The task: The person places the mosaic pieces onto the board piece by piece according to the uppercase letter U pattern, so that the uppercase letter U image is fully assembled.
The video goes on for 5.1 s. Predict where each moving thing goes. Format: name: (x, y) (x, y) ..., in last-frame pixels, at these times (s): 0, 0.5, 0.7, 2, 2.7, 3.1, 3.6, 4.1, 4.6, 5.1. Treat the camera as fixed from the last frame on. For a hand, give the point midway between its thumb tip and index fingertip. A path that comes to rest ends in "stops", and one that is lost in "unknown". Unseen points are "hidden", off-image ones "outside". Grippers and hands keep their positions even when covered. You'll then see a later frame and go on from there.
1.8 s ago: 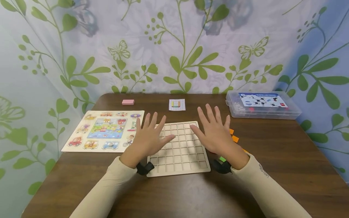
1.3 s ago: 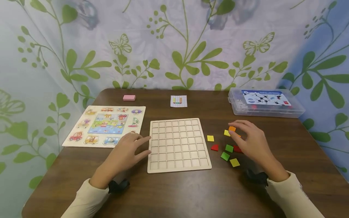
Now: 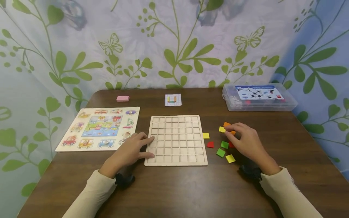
yellow square tile: (222, 130) (222, 130) (222, 130) (222, 130) (222, 130) (222, 130) (221, 129) (210, 127) (191, 124) (176, 123)
right hand: (228, 132) (230, 132) (231, 132) (229, 132) (229, 132) (229, 133) (228, 132) (216, 129) (196, 126) (182, 124)

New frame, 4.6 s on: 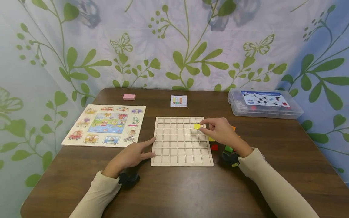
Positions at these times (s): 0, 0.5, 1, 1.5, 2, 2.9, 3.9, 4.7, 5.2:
yellow square tile: (197, 126) (182, 124) (173, 123) (170, 125) stops
right hand: (202, 128) (188, 125) (178, 124) (174, 125) (172, 125) (173, 125) (209, 122) (217, 140) (217, 140)

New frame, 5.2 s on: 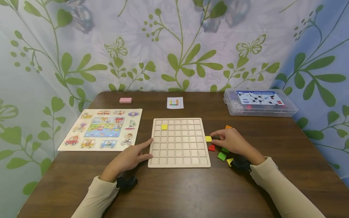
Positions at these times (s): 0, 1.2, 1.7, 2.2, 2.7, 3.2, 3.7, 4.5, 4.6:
yellow square tile: (208, 139) (207, 137) (202, 139) (190, 135) (178, 134) (174, 135) (169, 134) (164, 134) (164, 134)
right hand: (214, 140) (211, 139) (206, 140) (194, 136) (182, 134) (177, 135) (173, 134) (168, 134) (168, 134)

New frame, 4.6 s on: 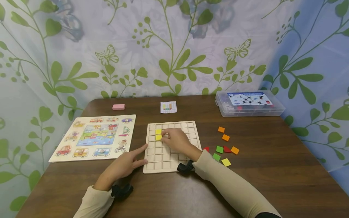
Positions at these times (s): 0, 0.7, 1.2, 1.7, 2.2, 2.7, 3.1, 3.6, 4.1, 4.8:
right hand: (162, 138) (162, 137) (163, 136) (171, 135) (194, 140) (210, 148) (222, 151) (230, 158) (233, 162) (231, 163)

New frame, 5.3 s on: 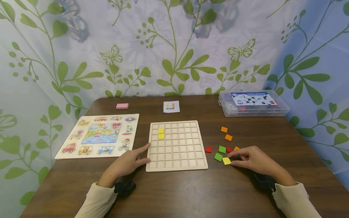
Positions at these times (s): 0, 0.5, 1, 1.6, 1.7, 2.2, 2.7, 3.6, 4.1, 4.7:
yellow square tile: (226, 160) (224, 159) (223, 157) (221, 152) (220, 152) (207, 152) (198, 151) (182, 149) (169, 148) (162, 147)
right hand: (233, 162) (230, 161) (230, 160) (228, 155) (226, 155) (214, 155) (203, 152) (187, 150) (174, 149) (167, 147)

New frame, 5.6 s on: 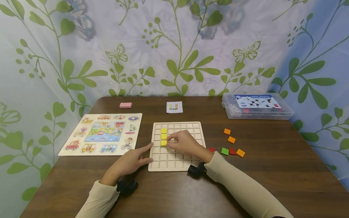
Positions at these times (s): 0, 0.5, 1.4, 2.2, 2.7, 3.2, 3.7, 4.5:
right hand: (168, 144) (167, 143) (169, 140) (190, 139) (209, 146) (218, 150) stops

